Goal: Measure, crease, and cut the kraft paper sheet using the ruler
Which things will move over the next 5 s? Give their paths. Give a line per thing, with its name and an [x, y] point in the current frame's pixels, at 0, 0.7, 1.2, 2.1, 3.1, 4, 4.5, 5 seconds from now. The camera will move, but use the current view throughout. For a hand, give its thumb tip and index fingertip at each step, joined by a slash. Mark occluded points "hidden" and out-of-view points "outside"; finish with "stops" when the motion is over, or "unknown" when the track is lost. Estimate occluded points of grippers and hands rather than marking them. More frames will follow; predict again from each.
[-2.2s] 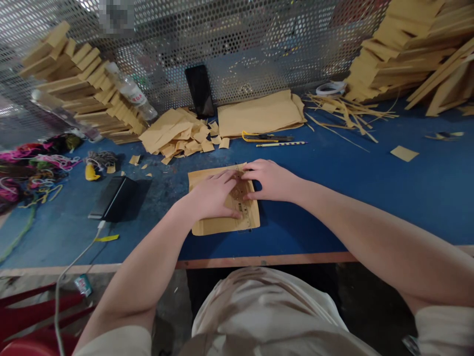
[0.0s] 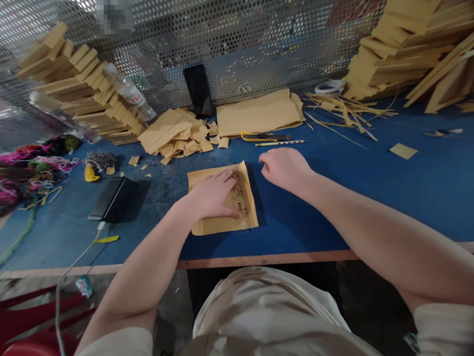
small metal blade: hidden [251, 175] [248, 171] [240, 162] [244, 177] hidden hidden hidden
right hand: [267, 165]/[262, 167] [250, 182]/[243, 175] [249, 180]/[242, 168] [244, 170]/[236, 159] [249, 187]/[240, 183] [259, 228]/[248, 225] [261, 241]/[247, 236] [258, 227]/[248, 221]

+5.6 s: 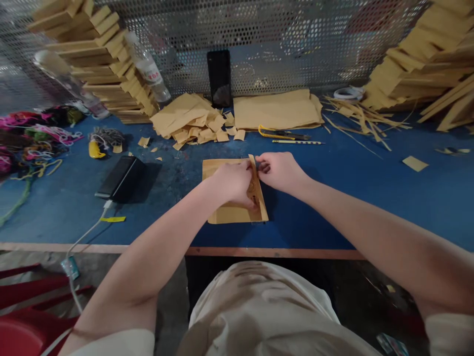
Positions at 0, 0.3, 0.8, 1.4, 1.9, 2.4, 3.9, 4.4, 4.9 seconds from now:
clear plastic ruler: [254, 192] [255, 193] [255, 195] [253, 205] [252, 225] [278, 182] [250, 192] stops
small metal blade: [259, 165] [257, 156] hidden hidden hidden hidden hidden hidden [266, 172]
left hand: [254, 208]/[248, 181] [255, 208]/[248, 177] [256, 212]/[265, 170] [254, 213]/[259, 176] [248, 176]/[263, 166] [243, 180]/[254, 149] [253, 212]/[248, 169] [253, 213]/[252, 167] [251, 213]/[249, 171]
right hand: [263, 173]/[255, 169] [259, 161]/[252, 156] [284, 151]/[273, 144] [268, 174]/[263, 178] [278, 275]/[269, 274] [290, 201]/[290, 207] [267, 161]/[265, 159] [275, 155]/[268, 153] [259, 176]/[257, 175]

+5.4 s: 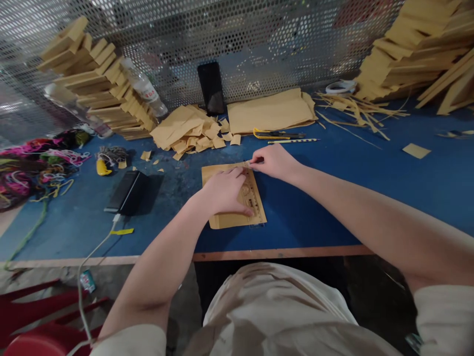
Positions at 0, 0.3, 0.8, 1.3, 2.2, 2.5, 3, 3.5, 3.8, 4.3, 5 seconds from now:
clear plastic ruler: [250, 195] [250, 194] [249, 194] [248, 194] [249, 195] [244, 194] [243, 192] [238, 194] [235, 194] [234, 194] [231, 192]
small metal blade: [256, 162] [256, 151] [255, 168] hidden hidden hidden hidden hidden hidden hidden hidden
left hand: [253, 216]/[247, 180] [253, 212]/[249, 176] [250, 212]/[246, 176] [250, 212]/[249, 175] [251, 213]/[251, 172] [244, 214]/[246, 173] [242, 212]/[241, 172] [253, 203]/[248, 170] [256, 207]/[250, 166] [258, 207]/[252, 165] [245, 210]/[243, 163]
right hand: [251, 165]/[252, 167] [250, 153]/[249, 154] [254, 169]/[249, 173] [266, 194]/[256, 201] [270, 163]/[266, 163] [265, 183]/[259, 182] [256, 220]/[245, 195] [254, 218]/[244, 184] [252, 214]/[244, 183] [254, 211]/[241, 186] [259, 198]/[256, 200]

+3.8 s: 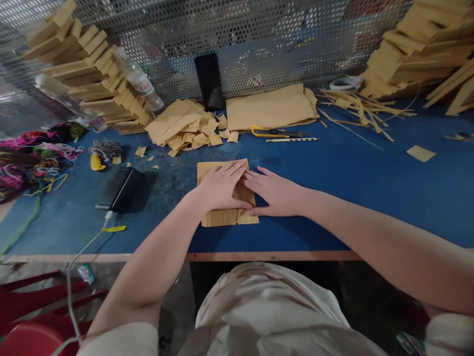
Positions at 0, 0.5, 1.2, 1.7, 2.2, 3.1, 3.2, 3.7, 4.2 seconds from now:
clear plastic ruler: [230, 194] [229, 194] [226, 192] [224, 191] [234, 193] [244, 196] stops
left hand: [251, 208]/[247, 165] [253, 208]/[249, 164] [239, 211]/[239, 162] [241, 211]/[242, 164] [240, 203]/[242, 165] [244, 214]/[247, 172] stops
right hand: [246, 215]/[239, 183] [249, 212]/[237, 186] [253, 199]/[251, 201] [259, 196]/[257, 193] [259, 196]/[253, 192] [250, 209]/[249, 191] [250, 209]/[249, 192] [251, 207]/[248, 190] [253, 199]/[249, 191]

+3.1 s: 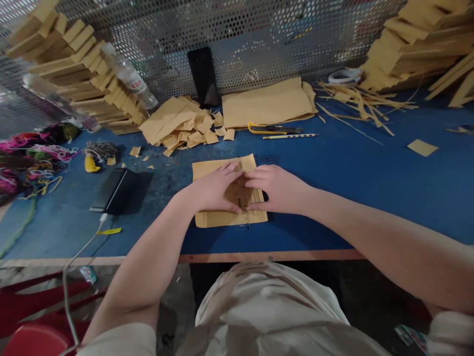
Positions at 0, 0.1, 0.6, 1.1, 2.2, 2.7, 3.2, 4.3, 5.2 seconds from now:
right hand: [247, 208]/[245, 191] [247, 208]/[245, 191] [248, 207]/[245, 189] [250, 198]/[245, 190] [249, 202]/[250, 195] stops

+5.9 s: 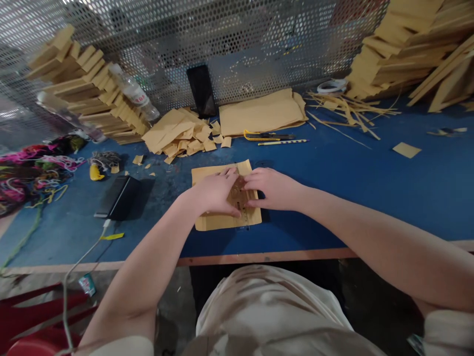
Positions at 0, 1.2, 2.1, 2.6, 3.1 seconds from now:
small metal blade: hidden [253, 169] [244, 166] [239, 165] [242, 180]
left hand: [239, 217]/[241, 177] [237, 217]/[241, 172] [235, 218]/[238, 174] [232, 219]/[236, 184] [232, 220]/[236, 190]
right hand: [245, 204]/[243, 194] [251, 173]/[248, 171] unknown

